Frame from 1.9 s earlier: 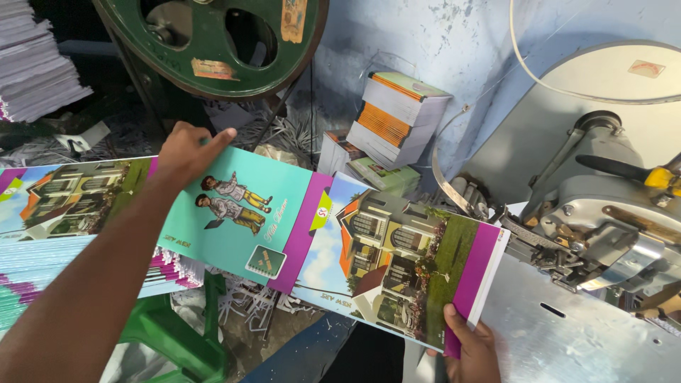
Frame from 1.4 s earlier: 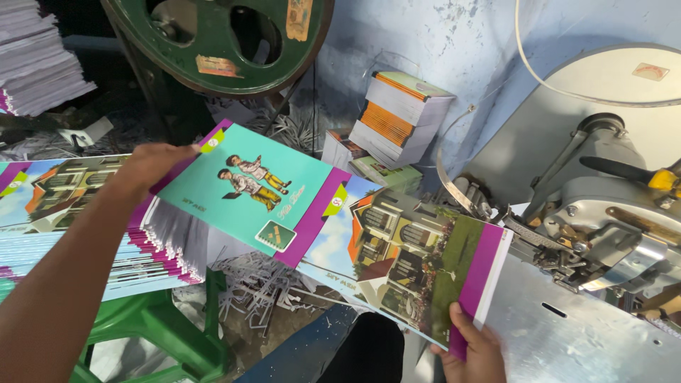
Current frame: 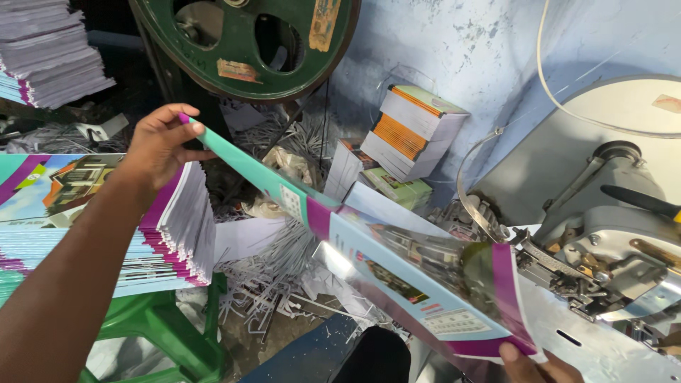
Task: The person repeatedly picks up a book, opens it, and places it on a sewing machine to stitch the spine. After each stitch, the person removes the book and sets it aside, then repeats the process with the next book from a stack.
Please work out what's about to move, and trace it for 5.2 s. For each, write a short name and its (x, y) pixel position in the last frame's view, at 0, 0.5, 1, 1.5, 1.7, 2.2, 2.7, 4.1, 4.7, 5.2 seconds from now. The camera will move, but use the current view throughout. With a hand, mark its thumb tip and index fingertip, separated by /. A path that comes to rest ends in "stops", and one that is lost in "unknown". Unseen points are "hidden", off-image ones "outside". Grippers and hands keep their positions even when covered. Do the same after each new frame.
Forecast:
teal, blue and purple notebook: (322, 216) (306, 206) (304, 185) (314, 180) (313, 175) (328, 209) (354, 235) (403, 264) (413, 272) (423, 278)
left hand: (199, 126)/(196, 114) (166, 114)/(162, 103) (183, 93)/(179, 82) (211, 92)/(210, 83) (213, 88)/(212, 79) (261, 115)/(257, 110) (294, 144)/(292, 140) (334, 166)/(331, 162) (339, 171)/(335, 167) (347, 177)/(345, 174)
right hand: (502, 349)/(502, 327) (470, 352)/(461, 327) (460, 310)/(448, 285) (454, 300)/(444, 273) (449, 284)/(441, 261) (466, 267)/(459, 261) (495, 291)/(501, 327) (569, 332)/(593, 310) (586, 344)/(607, 318) (591, 345)/(605, 312)

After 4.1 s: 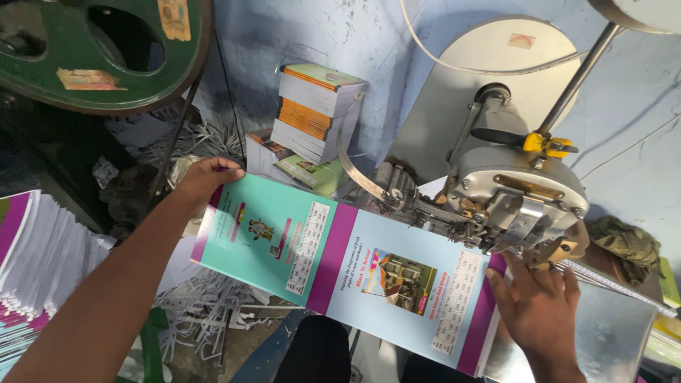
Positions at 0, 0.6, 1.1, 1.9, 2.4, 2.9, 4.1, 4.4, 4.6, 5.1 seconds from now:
teal, blue and purple notebook: (332, 259) (343, 264) (353, 267) (378, 275) (390, 280) (402, 283) (431, 293) (442, 297) (465, 306) (485, 314)
left hand: (240, 174)/(237, 170) (247, 178)/(244, 174) (257, 182)/(255, 180) (278, 198)/(278, 181) (287, 203)/(286, 186) (298, 205)/(297, 186) (320, 215)/(322, 195) (330, 219)/(321, 189) (344, 228)/(334, 209) (353, 242)/(354, 219)
right hand: (492, 279)/(509, 252) (507, 287)/(520, 257) (512, 286)/(517, 252) (537, 297)/(552, 276) (556, 302)/(564, 273) (516, 286)/(547, 269) (517, 294)/(537, 267) (508, 285)/(549, 269) (488, 285)/(509, 250) (500, 291)/(530, 264)

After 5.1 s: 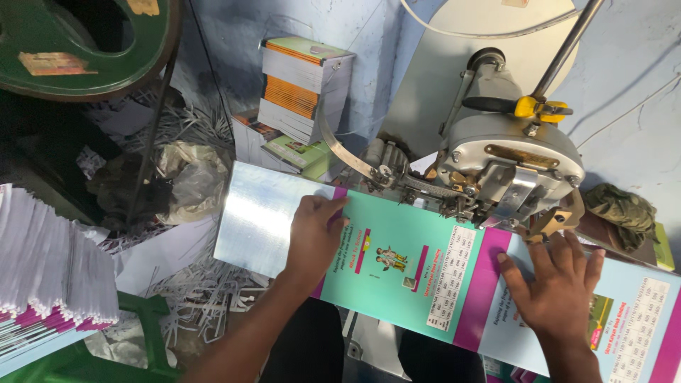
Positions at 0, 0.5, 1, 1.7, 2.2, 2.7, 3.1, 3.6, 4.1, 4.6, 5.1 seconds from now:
teal, blue and purple notebook: (482, 289) (492, 290) (501, 293) (547, 312) (562, 314) (580, 317) (607, 312) (622, 319) (628, 320) (634, 344) (673, 348)
left hand: (344, 222)/(345, 199) (352, 223)/(355, 202) (357, 226)/(361, 205) (393, 243)/(403, 220) (402, 247)/(412, 222) (414, 250)/(424, 225) (430, 261)/(440, 235) (433, 273)/(442, 242) (437, 272)/(447, 243) (439, 271)/(451, 244) (463, 273)/(479, 246)
right hand: (498, 265)/(529, 237) (511, 267)/(540, 244) (516, 266)/(548, 241) (498, 270)/(519, 233) (510, 274)/(537, 243) (496, 265)/(537, 243) (486, 271)/(504, 227) (500, 276)/(517, 232) (507, 276)/(522, 231) (553, 293)/(560, 237) (638, 335)/(617, 265)

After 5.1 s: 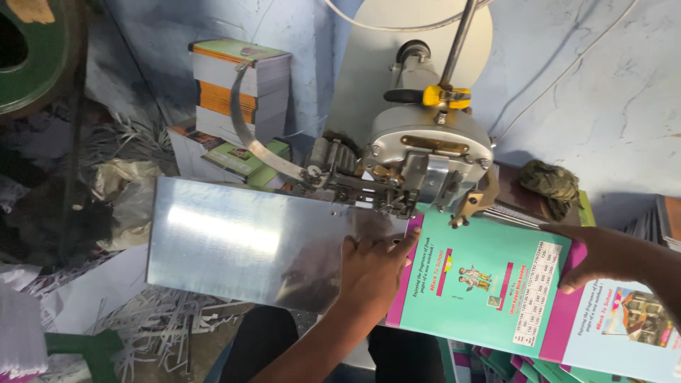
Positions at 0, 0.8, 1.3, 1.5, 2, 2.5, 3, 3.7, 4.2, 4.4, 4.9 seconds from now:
teal, blue and purple notebook: (564, 303) (651, 374) outside outside outside outside outside outside outside outside hidden
left hand: (405, 258)/(417, 231) (451, 301)/(462, 254) (452, 314)/(465, 257) (451, 313)/(465, 255) (450, 315)/(465, 258) (453, 312)/(461, 258) (373, 269)/(375, 265) (284, 260)/(269, 227) (230, 259)/(212, 225) (209, 262)/(188, 227) (89, 279)/(51, 249)
right hand: (562, 294)/(543, 233) outside outside outside outside (620, 367)/(653, 339) (496, 292)/(518, 257) (330, 256)/(340, 220) (259, 238)/(260, 192) (239, 228)/(243, 179) (233, 228)/(245, 178)

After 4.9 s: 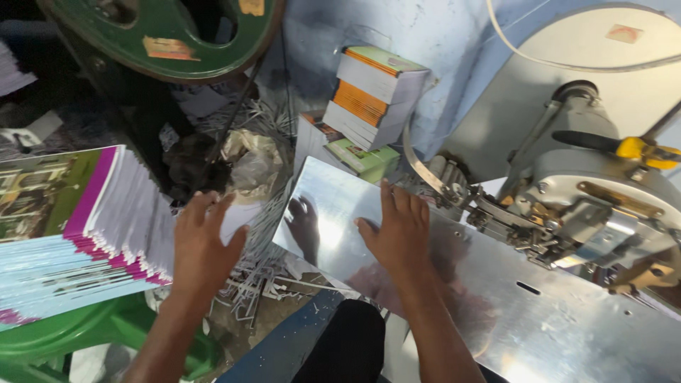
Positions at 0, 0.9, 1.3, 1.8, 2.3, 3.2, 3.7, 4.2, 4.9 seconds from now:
teal, blue and purple notebook: (48, 195) (48, 195) outside outside outside (97, 221) (106, 222) (106, 222) (135, 222)
left hand: (245, 228)/(230, 196) (124, 232)/(91, 214) (119, 233)/(100, 219) (159, 237)/(151, 217) (229, 234)/(224, 214) (238, 200)/(237, 189) (243, 169)/(237, 170) (233, 169)/(224, 162) (252, 165)/(243, 158)
right hand: (358, 222)/(385, 181) (360, 224)/(387, 184) (360, 224)/(388, 185) (363, 224)/(390, 186) (329, 201)/(340, 190) (302, 223)/(295, 215) (306, 229)/(300, 219) (308, 232)/(312, 206) (318, 249)/(309, 243)

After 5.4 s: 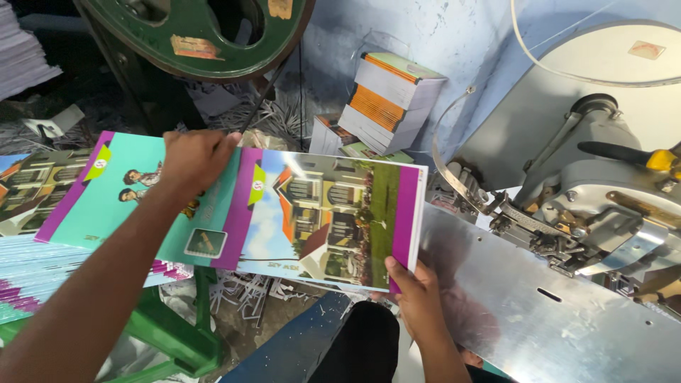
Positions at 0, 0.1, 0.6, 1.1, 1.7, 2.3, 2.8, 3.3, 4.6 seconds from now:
teal, blue and purple notebook: (240, 211) (244, 211) (249, 213) (253, 214) (285, 211) (286, 210) (275, 217) (254, 197) (289, 190)
left hand: (236, 140)/(221, 157) (227, 136)/(210, 153) (177, 122)/(148, 139) (139, 150)/(118, 162) (98, 195)/(106, 144) (127, 156)/(121, 143) (129, 153)/(123, 138) (108, 120)/(101, 107) (192, 106)/(190, 94)
right hand: (391, 261)/(381, 255) (395, 262)/(386, 258) (401, 268)/(391, 263) (404, 267)/(393, 261) (449, 281)/(437, 277) (456, 311)/(461, 290) (455, 327)/(443, 310) (431, 306)/(417, 286) (437, 241)/(428, 236)

